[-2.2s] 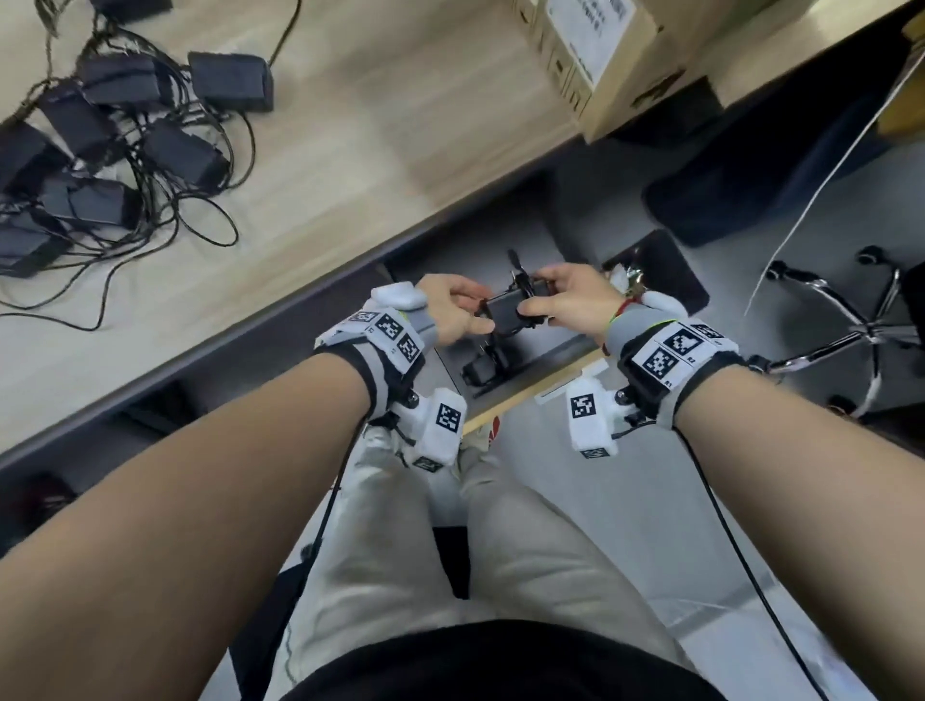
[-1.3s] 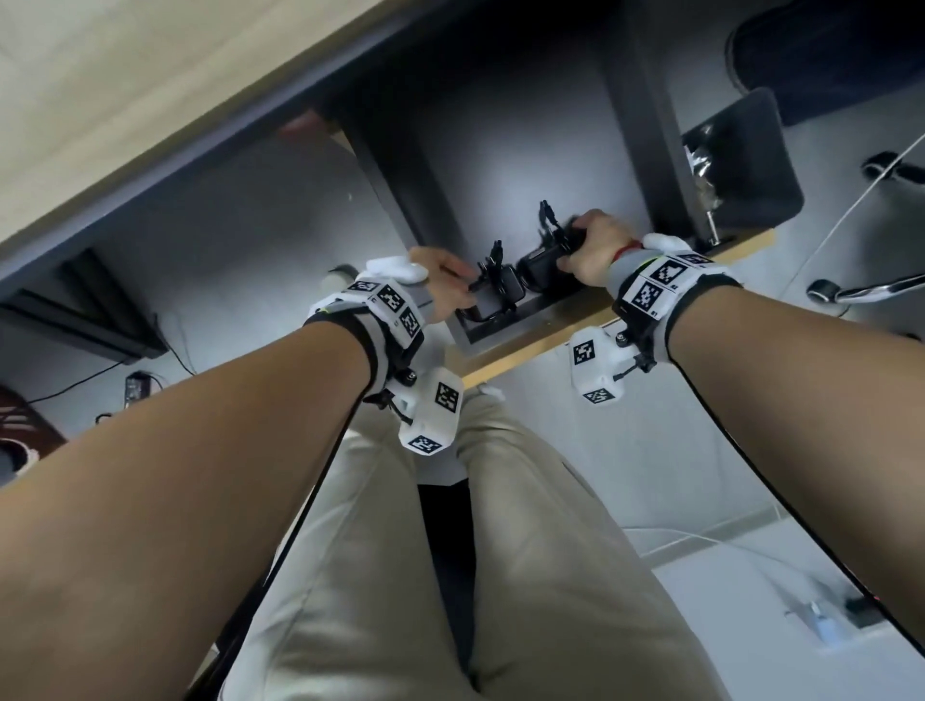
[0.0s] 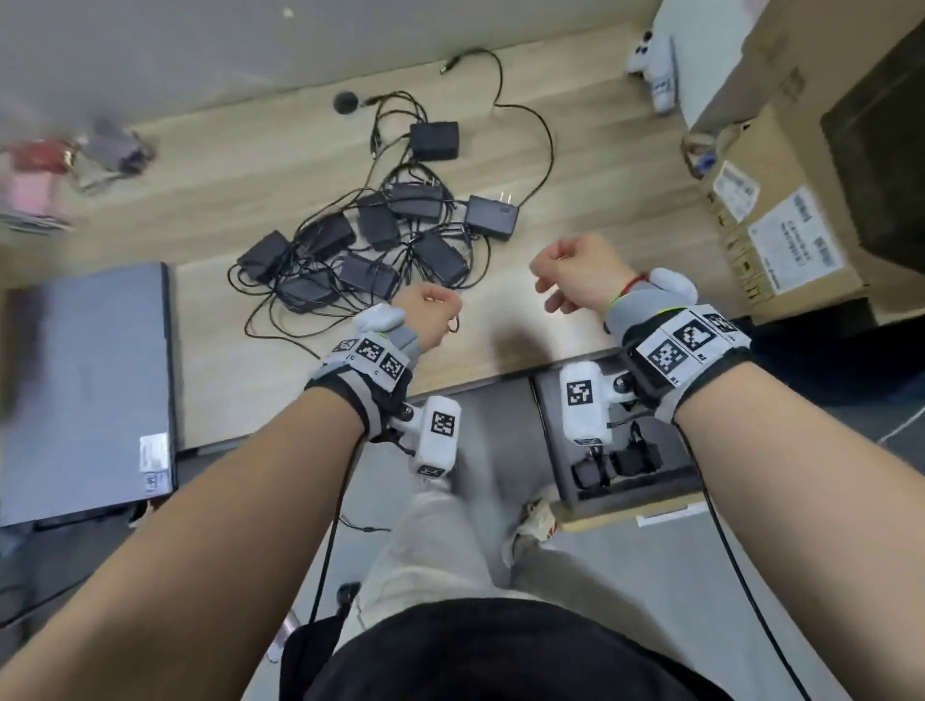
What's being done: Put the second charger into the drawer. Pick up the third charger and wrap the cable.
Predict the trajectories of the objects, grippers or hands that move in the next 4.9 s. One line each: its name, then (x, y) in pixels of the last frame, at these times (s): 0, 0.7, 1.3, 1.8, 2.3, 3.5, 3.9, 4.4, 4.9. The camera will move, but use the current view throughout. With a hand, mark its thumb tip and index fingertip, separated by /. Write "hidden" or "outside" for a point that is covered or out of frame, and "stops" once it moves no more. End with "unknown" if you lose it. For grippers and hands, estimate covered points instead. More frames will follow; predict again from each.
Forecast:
black charger with cable (third): (439, 259) (435, 252) outside outside outside outside outside outside outside
left hand: (456, 299)/(456, 303) (360, 245)/(362, 244) outside outside outside outside outside outside outside
right hand: (540, 266)/(538, 273) (422, 273)/(454, 256) (279, 4)/outside outside outside outside outside outside outside

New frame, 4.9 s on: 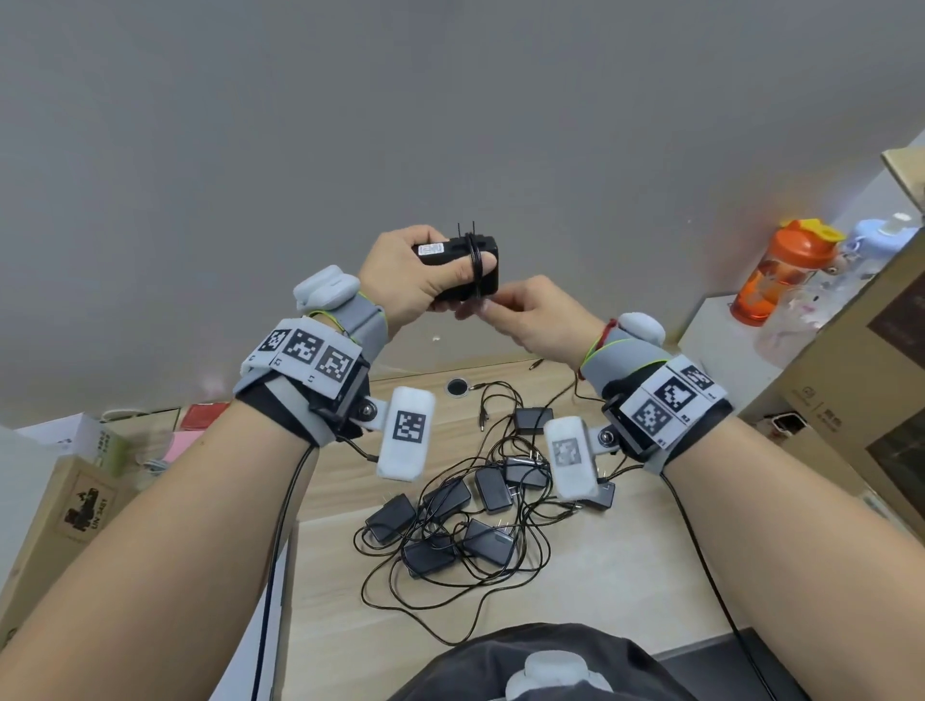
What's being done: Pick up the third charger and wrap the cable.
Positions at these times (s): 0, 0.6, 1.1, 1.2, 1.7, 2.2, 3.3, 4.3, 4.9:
black charger with cable (third): (458, 267) (457, 309) (471, 284) (463, 273) (436, 298) (470, 312) (441, 296) (461, 288) (457, 298)
left hand: (487, 260)/(449, 262) (489, 316)/(452, 305) (498, 290)/(465, 280) (491, 271)/(458, 268) (467, 298)/(430, 292) (501, 327)/(464, 309) (469, 292)/(463, 274) (462, 297)/(456, 273) (456, 274)/(460, 290)
right hand: (474, 299)/(463, 318) (477, 276)/(489, 278) (493, 271)/(493, 291) (483, 280)/(487, 311) (465, 299)/(468, 312) (483, 267)/(496, 279) (468, 284)/(470, 276) (476, 291)/(491, 288) (479, 267)/(473, 259)

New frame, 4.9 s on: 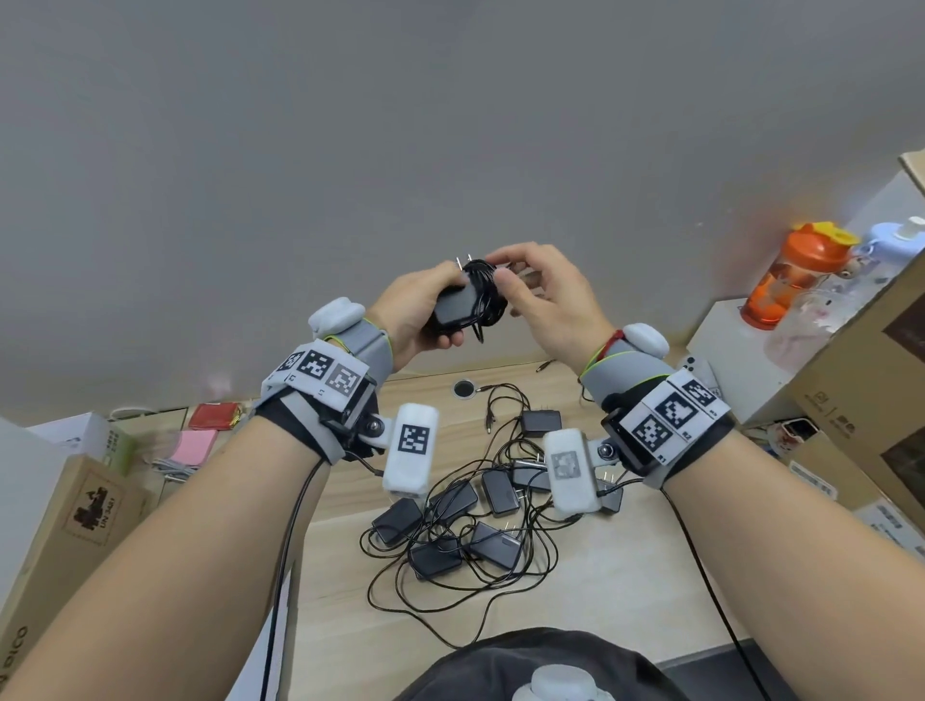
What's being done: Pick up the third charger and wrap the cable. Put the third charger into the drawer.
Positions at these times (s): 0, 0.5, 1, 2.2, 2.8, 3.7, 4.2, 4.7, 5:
black charger with cable (third): (468, 301) (488, 321) (481, 319) (599, 410) (719, 518) outside outside outside outside
left hand: (467, 276)/(471, 292) (521, 323)/(505, 324) (509, 316)/(494, 323) (614, 434)/(593, 396) (708, 538)/(694, 508) outside outside outside outside
right hand: (491, 269)/(485, 262) (526, 254)/(530, 267) (502, 280)/(507, 279) (609, 403)/(607, 391) (716, 511)/(722, 495) outside outside outside outside

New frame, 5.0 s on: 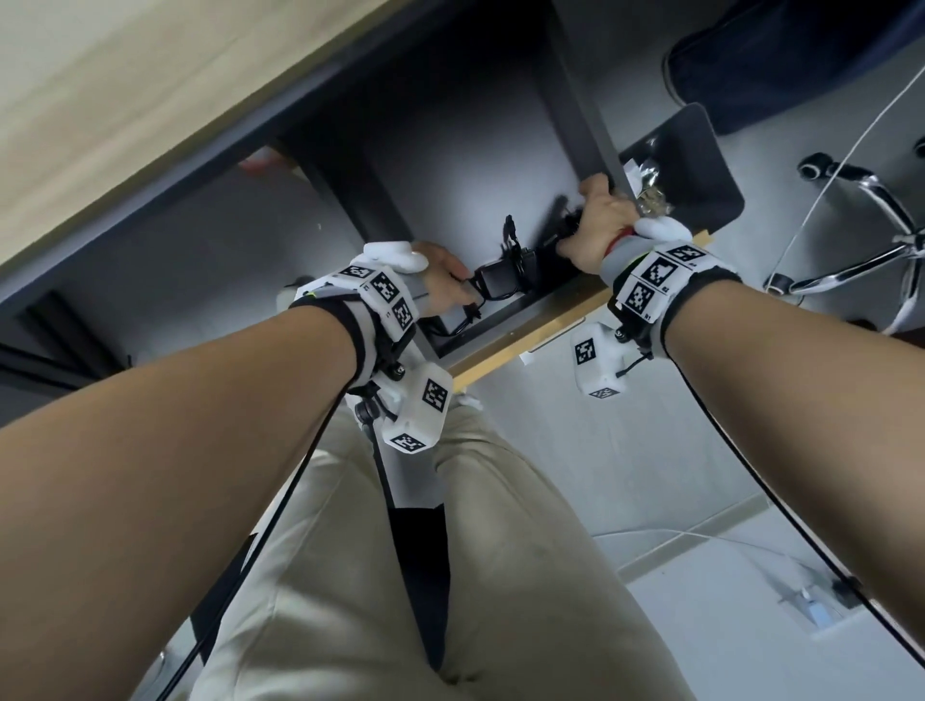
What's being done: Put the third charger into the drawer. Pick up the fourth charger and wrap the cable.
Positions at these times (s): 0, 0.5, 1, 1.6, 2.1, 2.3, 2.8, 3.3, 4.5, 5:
left hand: (475, 292)/(468, 275) (363, 218)/(356, 191) outside outside unknown
right hand: (568, 244)/(595, 195) (366, 109)/(368, 112) outside outside unknown

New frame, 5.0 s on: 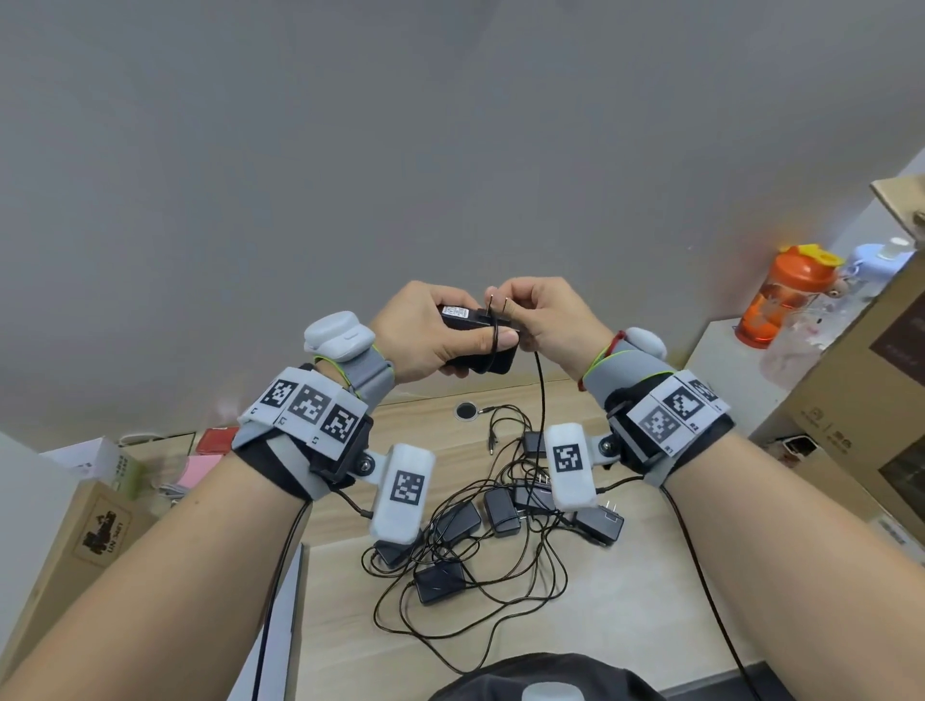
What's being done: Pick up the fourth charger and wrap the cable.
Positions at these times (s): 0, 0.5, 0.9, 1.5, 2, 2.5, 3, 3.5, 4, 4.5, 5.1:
black charger with cable (fourth): (478, 338) (440, 313) (459, 338) (473, 317) (444, 325) (472, 346) (471, 313) (442, 331) (475, 352) (482, 322) (439, 312)
left hand: (509, 335)/(489, 335) (474, 300)/(429, 308) (493, 342)/(453, 334) (503, 313)/(469, 310) (479, 321)/(436, 321) (498, 358)/(462, 341) (499, 313)/(464, 309) (479, 326)/(435, 324) (504, 361)/(467, 345) (513, 318)/(479, 316) (469, 297)/(434, 307)
right hand: (482, 292)/(494, 319) (467, 339)/(466, 363) (484, 307)/(499, 313) (494, 313)/(503, 350) (468, 341)/(468, 362) (490, 295)/(498, 304) (489, 323)/(485, 351) (475, 342)/(478, 356) (496, 309)/(503, 314) (500, 310)/(509, 345) (469, 350)/(476, 371)

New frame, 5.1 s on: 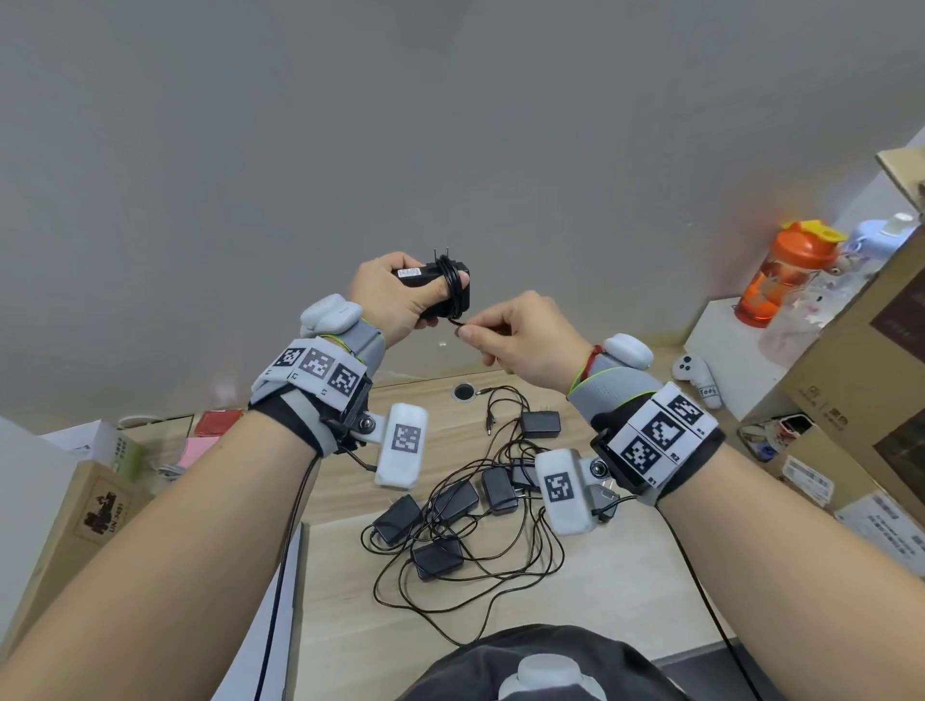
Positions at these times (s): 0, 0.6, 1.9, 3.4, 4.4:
black charger with cable (fourth): (434, 288) (440, 296) (464, 296) (470, 312) (512, 365)
left hand: (464, 273)/(429, 283) (464, 283)/(461, 272) (459, 296)/(463, 282) (505, 337)/(480, 304) (542, 399)/(526, 364)
right hand: (465, 327)/(472, 348) (468, 296)/(464, 290) (485, 300)/(499, 265) (495, 271)/(514, 274) (534, 330)/(523, 340)

